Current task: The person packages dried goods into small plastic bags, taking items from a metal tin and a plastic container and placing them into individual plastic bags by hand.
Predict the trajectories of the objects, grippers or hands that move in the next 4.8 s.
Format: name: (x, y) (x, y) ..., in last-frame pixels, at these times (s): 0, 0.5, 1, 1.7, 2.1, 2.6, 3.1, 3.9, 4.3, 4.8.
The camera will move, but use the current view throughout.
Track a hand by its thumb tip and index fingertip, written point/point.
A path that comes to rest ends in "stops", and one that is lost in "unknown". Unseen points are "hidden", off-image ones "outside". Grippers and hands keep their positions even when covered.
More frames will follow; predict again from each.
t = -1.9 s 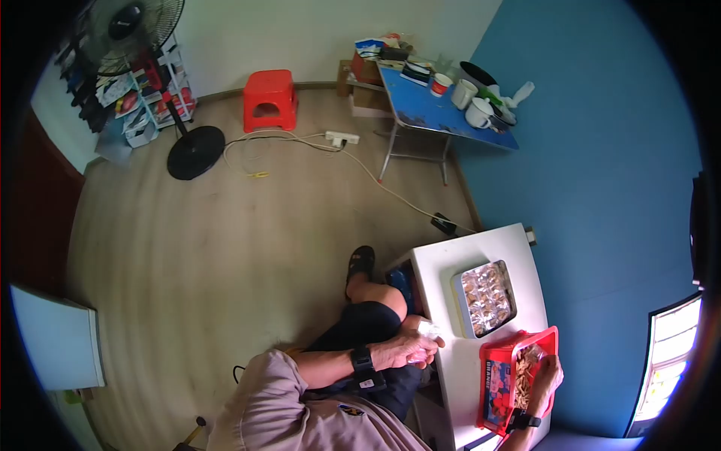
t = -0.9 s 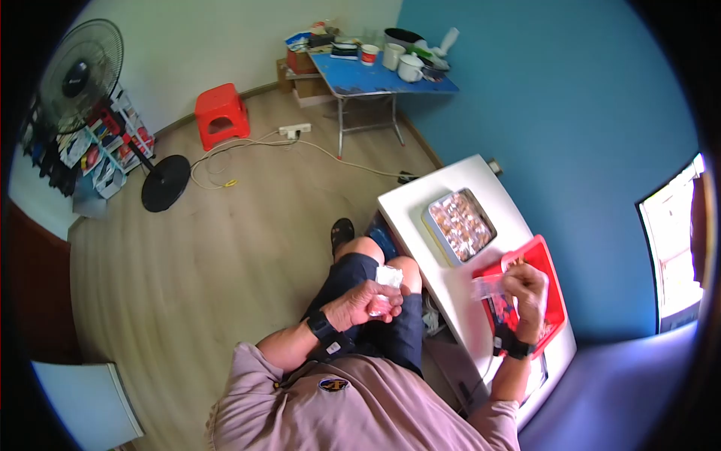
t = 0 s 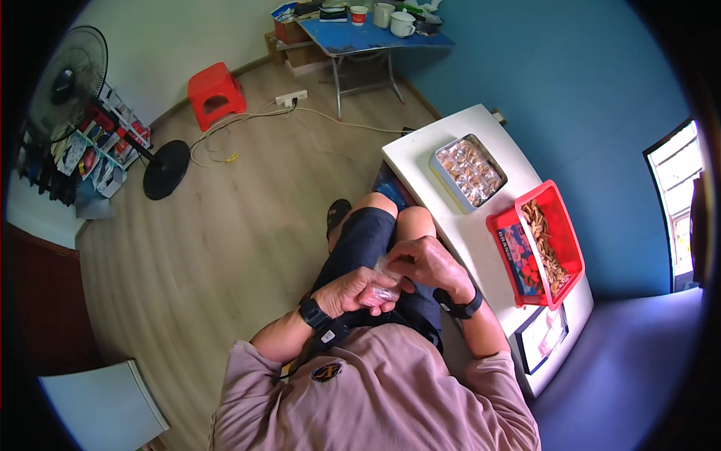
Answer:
stack of empty plastic bags: (383, 286) (386, 279) (402, 235) (405, 219) (413, 218) (410, 234) (413, 239) stops
small clear plastic bag: hidden hidden (463, 171) (469, 164) (452, 207) (427, 238) (425, 242) (427, 247) stops
left hand: (393, 274)/(406, 287) (389, 281)/(402, 283) (410, 242)/(411, 247) (420, 226)/(420, 232) (430, 220)/(431, 223) (428, 238)/(425, 242) (435, 247)/(429, 250) (425, 248)/(425, 249) (430, 251)/(427, 254) (432, 251)/(425, 257)
right hand: (395, 265)/(393, 260) (400, 259)/(399, 248) (469, 171)/(470, 168) (478, 164)/(476, 162) (462, 203)/(459, 210) (428, 234)/(427, 243) (430, 237)/(426, 249) (436, 244)/(433, 254) (433, 255)/(436, 254) (428, 258)/(437, 242)

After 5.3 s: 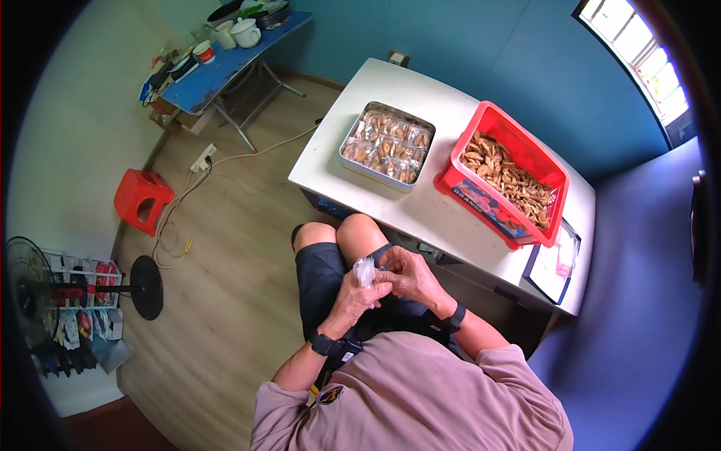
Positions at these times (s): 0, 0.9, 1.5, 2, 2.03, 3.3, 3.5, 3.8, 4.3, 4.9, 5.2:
stack of empty plastic bags: (365, 276) (370, 280) (389, 275) (418, 236) (421, 231) (481, 162) (468, 162) (424, 174) (387, 207) (358, 231) (338, 243)
small clear plastic bag: (377, 274) (380, 277) (399, 275) (445, 249) (449, 246) (519, 164) (516, 161) (504, 173) hidden hidden hidden
left hand: (392, 280)/(387, 278) (373, 277)/(369, 272) (392, 271)/(392, 265) (439, 240)/(438, 241) (442, 235)/(442, 236) (497, 167)/(496, 160) (482, 173)/(483, 167) (441, 182)/(443, 179) (406, 209)/(410, 208) (370, 230)/(378, 225) (357, 245)/(360, 241)
right hand: (374, 270)/(383, 266) (389, 285)/(393, 280) (402, 283)/(409, 280) (457, 250)/(445, 245) (461, 249)/(448, 245) (532, 148)/(533, 160) (527, 141)/(529, 152) (500, 152)/(507, 156) (517, 148)/(521, 154) (510, 149)/(513, 151) (509, 138)/(511, 142)

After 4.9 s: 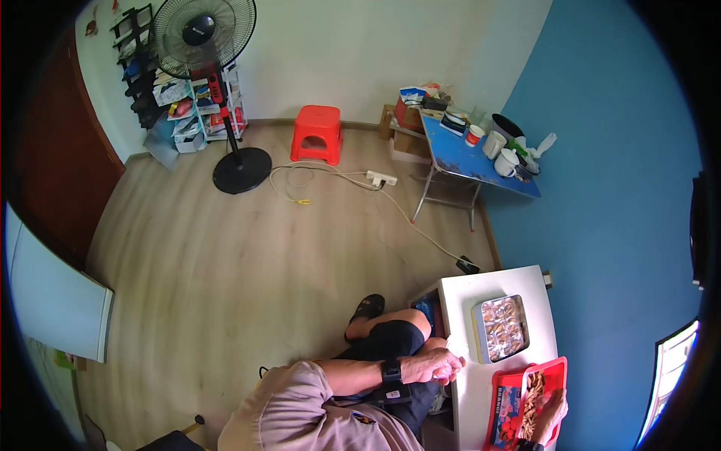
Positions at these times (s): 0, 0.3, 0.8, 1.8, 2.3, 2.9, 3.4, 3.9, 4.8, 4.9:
stack of empty plastic bags: (452, 353) (442, 347) (436, 349) (421, 386) (417, 391) (423, 365) (424, 352) (426, 341) (437, 370) (438, 376)
small clear plastic bag: hidden hidden hidden hidden hidden hidden (490, 311) (504, 310) (453, 378) (452, 382)
left hand: (460, 360)/(463, 362) (452, 360)/(454, 359) (446, 360)/(444, 362) (440, 359)/(442, 384) (425, 393)/(428, 404) (428, 375)/(425, 377) (430, 360)/(428, 364) (436, 351)/(434, 352) (452, 386)/(449, 380) (450, 392)/(447, 387)
right hand: (551, 391)/(550, 394) (557, 385)/(555, 389) (545, 397)/(545, 399) (440, 371)/(441, 368) (437, 377)/(441, 373) (496, 323)/(497, 320) (492, 314)/(494, 310) (511, 318)/(515, 307) (458, 394)/(466, 368) (447, 397)/(457, 373)

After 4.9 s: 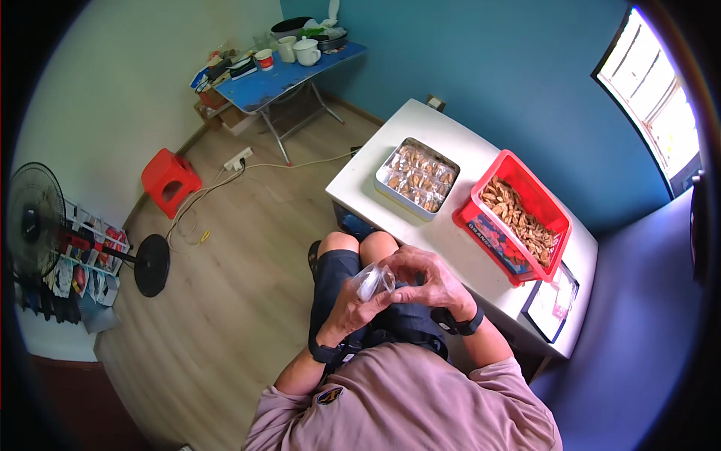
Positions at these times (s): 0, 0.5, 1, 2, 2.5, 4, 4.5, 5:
stack of empty plastic bags: (367, 284) (368, 285) (399, 237) (447, 228) (396, 243) (366, 259) (369, 272) (377, 301)
small clear plastic bag: (386, 278) (391, 278) (420, 235) (474, 227) (521, 206) (515, 192) (393, 283) (376, 286)
left hand: (393, 289)/(390, 284) (393, 284)/(395, 285) (414, 230)/(423, 231) (473, 228)/(471, 226) (413, 242)/(415, 238) (378, 262)/(385, 258) (379, 277)/(392, 275) (382, 290)/(394, 302)
right hand: (391, 298)/(385, 266) (407, 282)/(400, 262) (419, 260)/(421, 250) (486, 232)/(482, 235) (533, 193)/(536, 195) (526, 183)/(527, 190) (401, 255)/(400, 253) (389, 281)/(386, 276)

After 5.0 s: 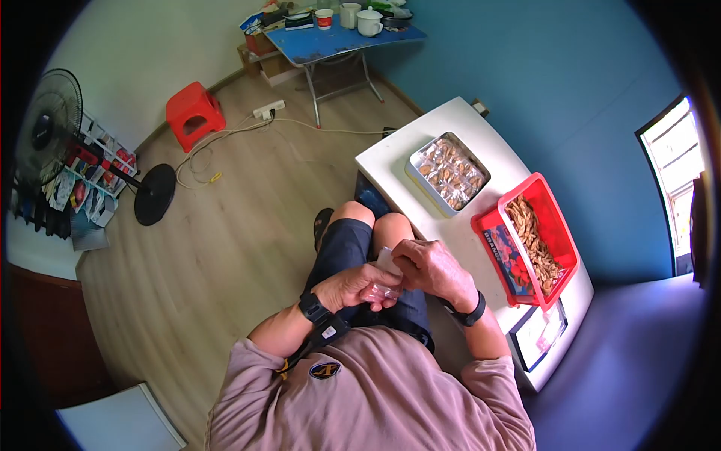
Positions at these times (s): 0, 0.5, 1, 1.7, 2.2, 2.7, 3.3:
stack of empty plastic bags: (385, 281) (384, 298) (381, 288) (372, 244) (373, 244) (374, 242) (371, 239)
small clear plastic bag: hidden hidden hidden (449, 196) (448, 193) (449, 192) (447, 179)
left hand: (395, 271)/(402, 286) (398, 305)/(401, 312) (390, 294)/(392, 301) (380, 245)/(384, 251) (381, 245)/(386, 250) (383, 245)/(386, 250) (380, 241)/(384, 245)
right hand: (403, 263)/(402, 257) (399, 291)/(395, 269) (422, 255)/(419, 237) (453, 191)/(455, 186) (456, 192)/(455, 187) (451, 189)/(450, 185) (457, 178)/(457, 176)

